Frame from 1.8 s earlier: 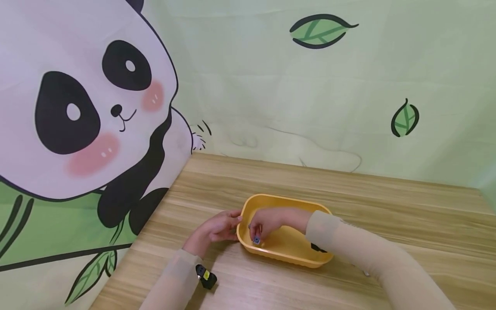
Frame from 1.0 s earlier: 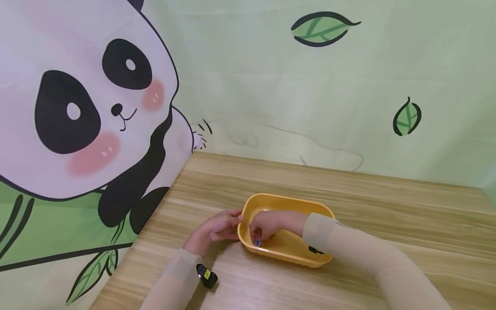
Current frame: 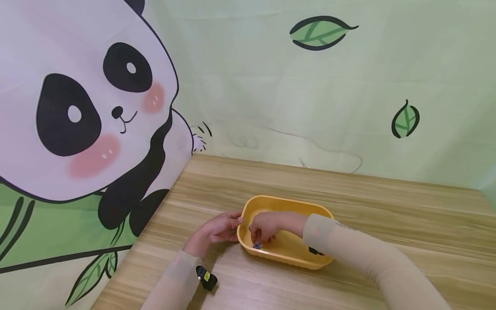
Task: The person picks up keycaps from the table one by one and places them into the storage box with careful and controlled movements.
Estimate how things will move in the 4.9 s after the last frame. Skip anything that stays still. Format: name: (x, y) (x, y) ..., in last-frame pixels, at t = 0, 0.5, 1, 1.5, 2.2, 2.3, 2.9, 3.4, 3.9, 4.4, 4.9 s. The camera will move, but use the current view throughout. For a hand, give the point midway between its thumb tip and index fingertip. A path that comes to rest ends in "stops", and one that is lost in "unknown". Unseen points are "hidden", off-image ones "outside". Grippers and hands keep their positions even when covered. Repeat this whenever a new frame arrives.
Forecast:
right hand: (256, 236) (259, 231) (264, 226) (269, 218) (282, 207) (285, 206) (311, 204) (331, 214) (353, 233) (361, 251) (360, 265)

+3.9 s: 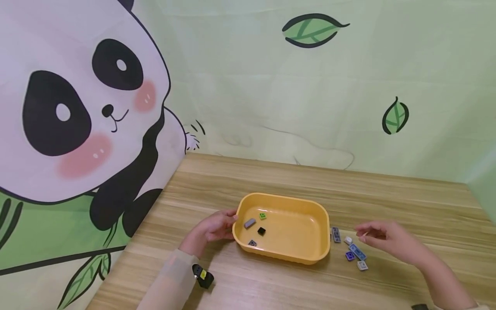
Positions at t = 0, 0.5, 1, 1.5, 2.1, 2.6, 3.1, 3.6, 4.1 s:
white square keycap: (362, 265) (362, 265) (362, 265) (362, 265) (361, 265) (359, 252) (348, 234) (339, 217) (332, 205)
right hand: (346, 228) (354, 245) (353, 259) (347, 258) (345, 257) (344, 244) (334, 228) (327, 214) (320, 203)

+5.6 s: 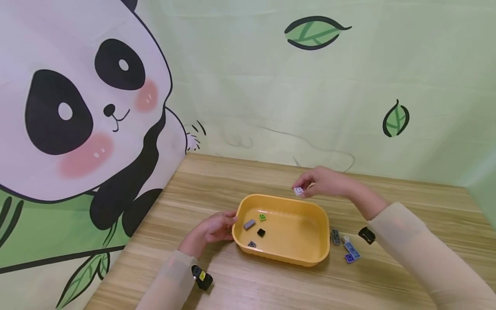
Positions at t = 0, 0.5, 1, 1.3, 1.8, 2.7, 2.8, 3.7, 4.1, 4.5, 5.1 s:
white square keycap: (298, 191) (286, 192) (278, 200) (273, 208) (267, 210) (267, 219) (269, 220) (273, 223) stops
right hand: (290, 190) (279, 191) (273, 199) (270, 206) (264, 208) (267, 216) (267, 218) (270, 221) (270, 221) (272, 219) (273, 212)

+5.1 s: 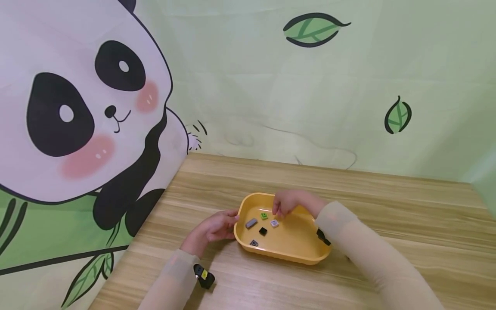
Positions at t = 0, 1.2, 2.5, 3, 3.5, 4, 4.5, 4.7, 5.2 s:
right hand: (275, 211) (305, 193) (355, 248) (348, 254) (339, 253) (338, 250) (341, 251) (342, 250) (344, 241)

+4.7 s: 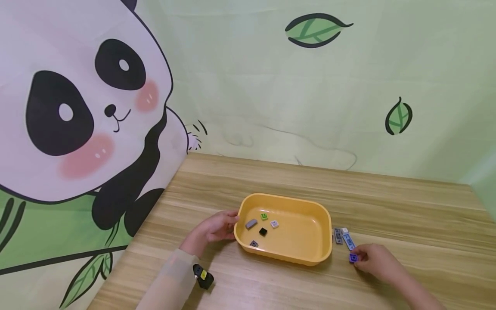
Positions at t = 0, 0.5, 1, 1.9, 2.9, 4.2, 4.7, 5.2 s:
dark blue square keycap: (353, 257) (353, 248) (345, 233) (330, 210) (302, 194) (267, 205) (266, 224) (270, 234)
right hand: (342, 251) (344, 242) (335, 229) (322, 209) (296, 194) (265, 204) (265, 220) (268, 228)

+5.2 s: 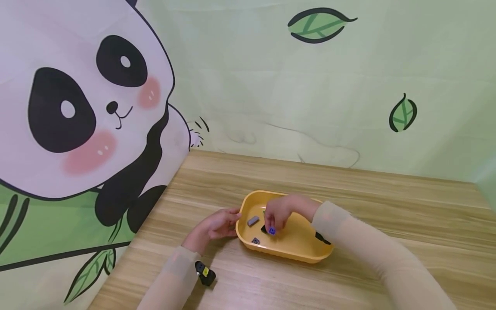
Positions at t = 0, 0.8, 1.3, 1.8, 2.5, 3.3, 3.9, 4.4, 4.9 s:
dark blue square keycap: (272, 231) (277, 240) stops
right hand: (270, 226) (275, 234) (275, 235) (274, 235) (274, 233) (275, 223) (276, 208) (285, 195) (303, 187)

